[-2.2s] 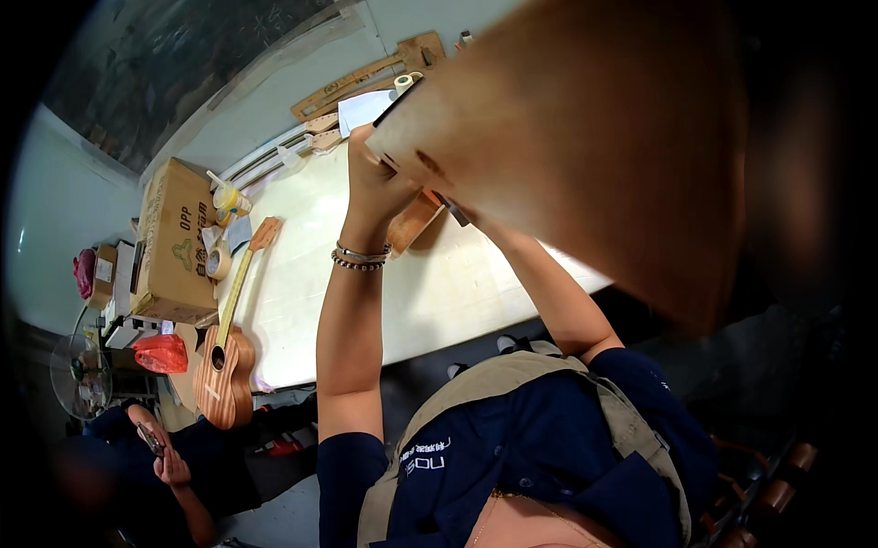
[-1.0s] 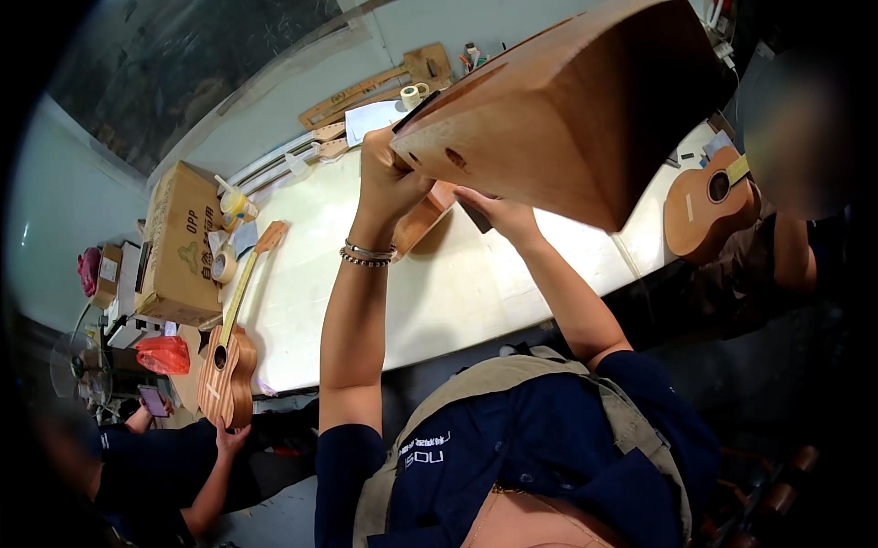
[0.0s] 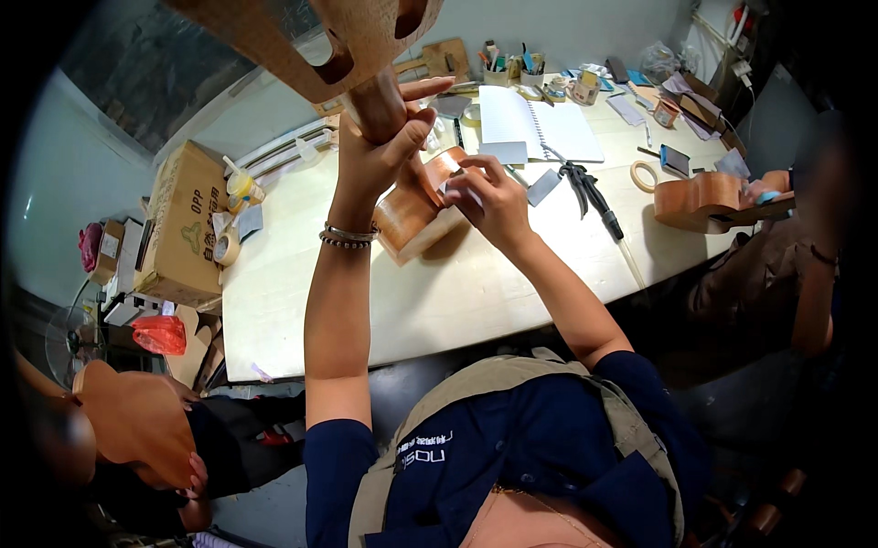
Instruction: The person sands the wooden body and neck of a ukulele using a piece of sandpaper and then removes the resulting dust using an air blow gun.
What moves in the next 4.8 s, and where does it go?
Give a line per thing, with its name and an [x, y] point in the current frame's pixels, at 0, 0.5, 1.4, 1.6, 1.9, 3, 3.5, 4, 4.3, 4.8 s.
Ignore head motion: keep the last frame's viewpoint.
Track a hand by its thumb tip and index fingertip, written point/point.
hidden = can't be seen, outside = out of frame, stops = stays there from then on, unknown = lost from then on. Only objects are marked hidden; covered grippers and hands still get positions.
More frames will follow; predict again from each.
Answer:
wooden ukulele with taped fretboard: [418, 195] [421, 192] [419, 185] [420, 182] [419, 177] [423, 169] [412, 169] [409, 170] [409, 169] [415, 165]
small folded gray sandpaper: [453, 185] [465, 175] [461, 176] [462, 177] [450, 156] [459, 159] [451, 151] [442, 142] stops
left hand: [427, 119]/[433, 86] [443, 105]/[449, 86] [434, 104]/[443, 84] [433, 104]/[441, 81] [433, 96]/[441, 90] [433, 97]/[439, 69] [430, 95]/[436, 77] [423, 93]/[428, 73] [427, 100]/[436, 72] [417, 88]/[423, 62]
right hand: [451, 203]/[457, 178] [465, 218]/[452, 181] [464, 198]/[444, 172] [468, 207]/[453, 184] [458, 197]/[443, 168] [449, 204]/[442, 165] [430, 216]/[443, 161] [422, 208]/[434, 154] [424, 212]/[440, 159] [432, 216]/[433, 159]

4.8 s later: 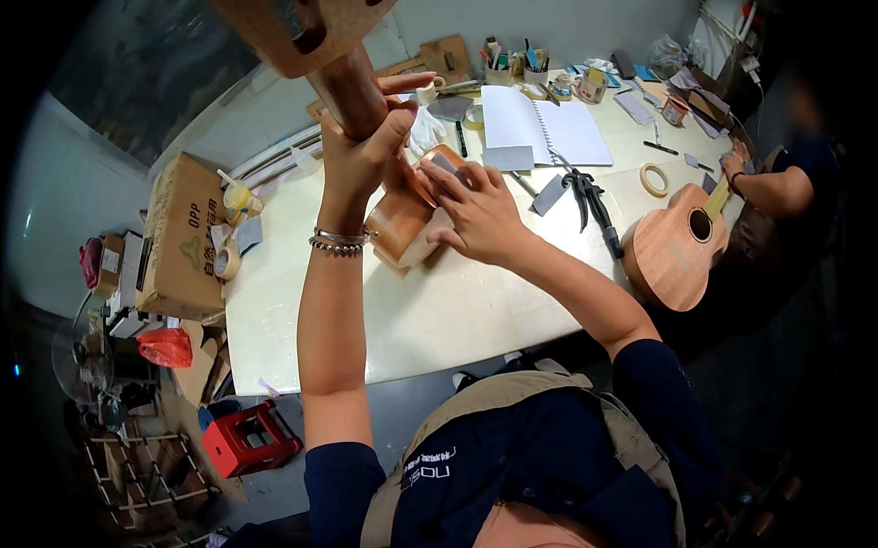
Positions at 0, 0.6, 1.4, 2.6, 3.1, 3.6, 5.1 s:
wooden ukulele with taped fretboard: [409, 203] [405, 199] [395, 195] [412, 166] [429, 176] [426, 195] [434, 190]
small folded gray sandpaper: [443, 166] [486, 173] [481, 217] [496, 158] stops
black air blow gun: [589, 201] [589, 201] [589, 201] [589, 201] [580, 200] [568, 237] [585, 216]
left hand: [407, 115]/[413, 81] [401, 111]/[407, 77] [368, 107]/[374, 80] [382, 89]/[387, 57] [408, 103]/[410, 82] [416, 152]/[415, 136] [402, 95]/[390, 89]
right hand: [431, 245]/[431, 182] [473, 230]/[465, 192] [482, 246]/[467, 224] [489, 245]/[489, 228] [574, 219]/[597, 209] [591, 273]/[608, 247] [527, 259]/[543, 238]

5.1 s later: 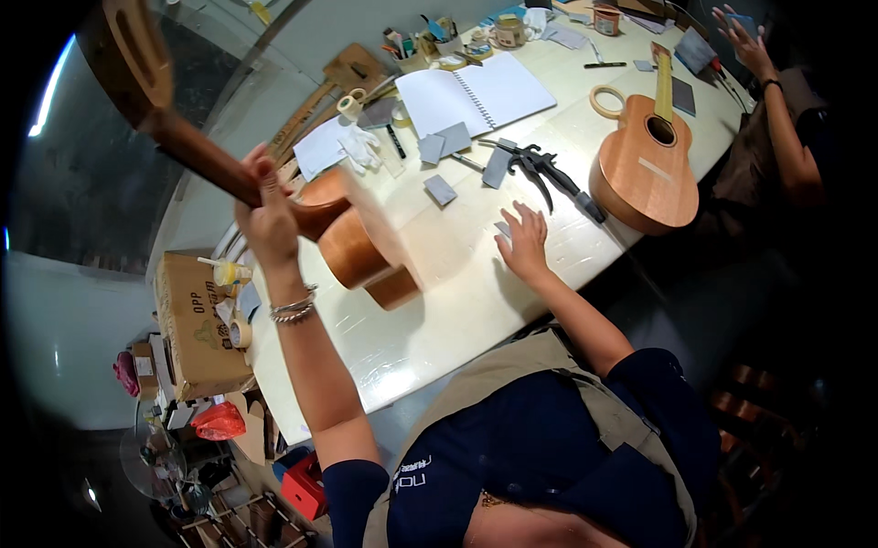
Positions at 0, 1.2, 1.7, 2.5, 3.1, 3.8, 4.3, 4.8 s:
wooden ukulele with taped fretboard: [343, 226] [360, 268] [359, 268] [320, 323] [330, 342] [320, 331] [343, 320] [345, 316]
long gray sandpaper strip: [499, 163] [413, 277] [401, 289] [352, 262] [347, 266] [342, 269] [359, 257] [366, 241]
left hand: [269, 160]/[269, 152] [203, 275]/[213, 261] [215, 266]/[228, 264] [225, 291]/[244, 299] [236, 285]/[246, 289] [241, 389]/[252, 388] [244, 403]/[257, 406] [245, 405]/[255, 405]
right hand: [500, 236]/[507, 209] [433, 308]/[422, 291] [404, 317]/[403, 290] [391, 287]/[360, 266] [377, 261]/[355, 218] [377, 294]/[354, 270] [375, 255]/[364, 234] [379, 270]/[360, 247]

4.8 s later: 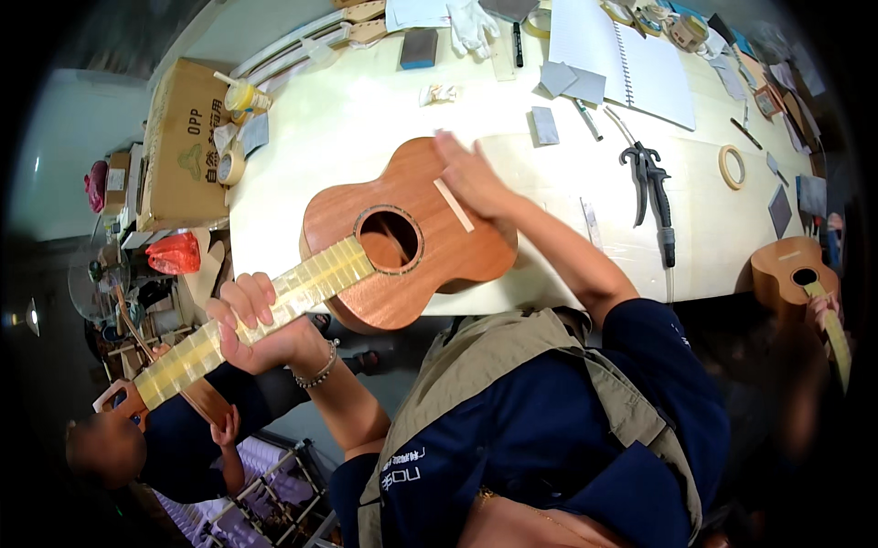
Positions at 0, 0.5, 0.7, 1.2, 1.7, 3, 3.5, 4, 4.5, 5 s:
wooden ukulele with taped fretboard: [391, 237] [396, 241] [400, 241] [386, 248] [374, 244] [336, 282] [310, 296] [298, 294] [305, 323] [290, 333]
long gray sandpaper strip: [442, 140] [415, 207] [505, 193] [396, 232] [469, 250] [434, 233] hidden hidden hidden [425, 149]
left hand: [219, 325]/[232, 323] [215, 318]/[232, 318] [214, 320]/[230, 319] [217, 318]/[235, 316] [211, 291]/[225, 297] [218, 265]/[240, 270] [193, 264]/[223, 260] [327, 204]/[337, 192] [187, 251]/[249, 227] [205, 349]/[242, 314]
right hand: [437, 178]/[426, 139] [431, 274]/[413, 221] [500, 232]/[502, 191] [387, 314]/[384, 243] [474, 296]/[461, 246] [461, 284]/[441, 237] [533, 234]/[536, 200] [426, 194]/[389, 151] [377, 214]/[354, 153] [441, 185]/[429, 136]

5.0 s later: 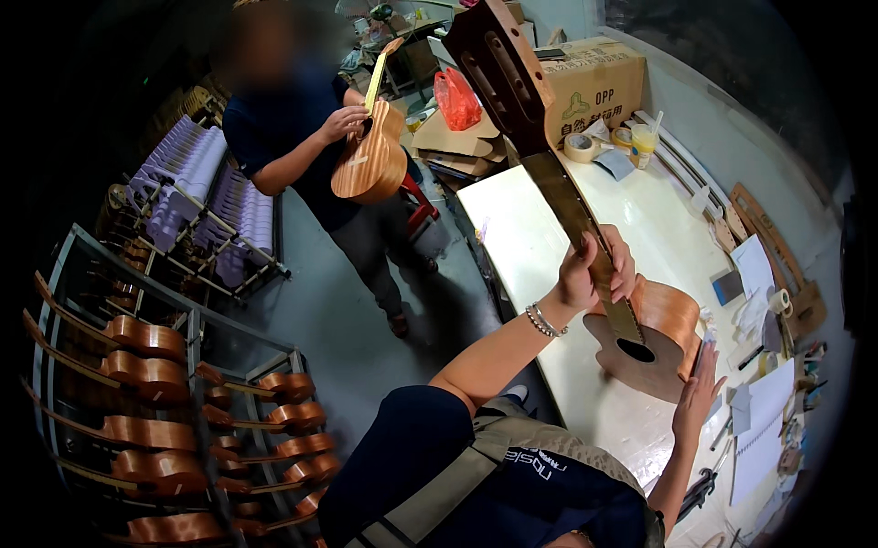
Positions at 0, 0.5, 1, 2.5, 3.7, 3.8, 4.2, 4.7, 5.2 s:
wooden ukulele with taped fretboard: [642, 333] [669, 336] [660, 325] [651, 328] [660, 336] [661, 336] [662, 339] stops
left hand: [579, 231]/[615, 267] [711, 311]/[709, 320] [673, 295]/[675, 311] [661, 279]/[667, 300] [672, 278]/[675, 304] [674, 278]/[675, 304] [670, 285]/[676, 305] [672, 283]/[675, 309] [683, 285]/[682, 309]
right hand: [693, 373]/[707, 344] [659, 365]/[696, 299] [655, 360]/[716, 293] [667, 389]/[717, 346] [667, 392]/[718, 353] [667, 392]/[718, 353] [667, 394]/[717, 355] [669, 397]/[717, 355] [684, 389]/[706, 366]

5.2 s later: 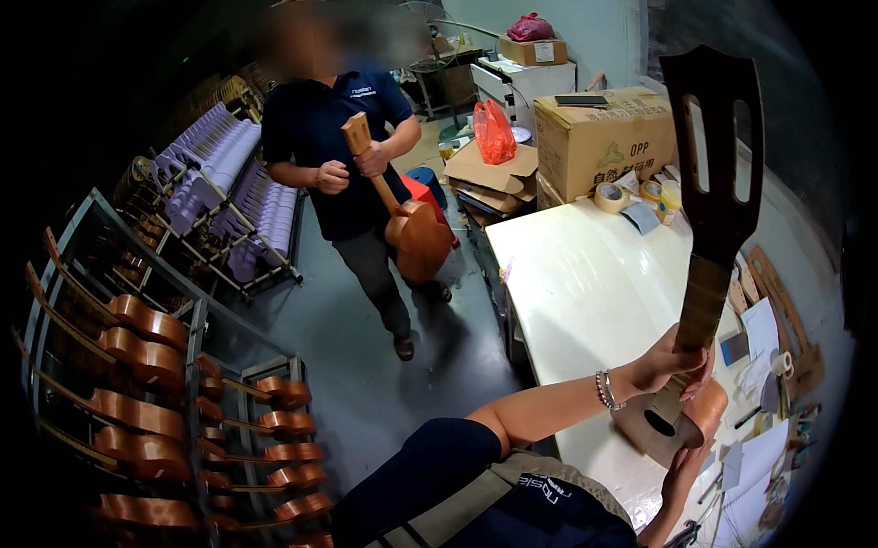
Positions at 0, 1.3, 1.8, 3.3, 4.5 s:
wooden ukulele with taped fretboard: [675, 408] [636, 385] [585, 375] [613, 398] [615, 369]
left hand: [701, 357]/[695, 376] [557, 313]/[558, 332] [497, 335]/[501, 335] [555, 293]/[554, 302] [652, 242]/[643, 243]
right hand: [682, 444]/[705, 424] [691, 418]/[708, 397] [667, 417]/[651, 395] [662, 469]/[643, 444] [637, 521]/[640, 532]

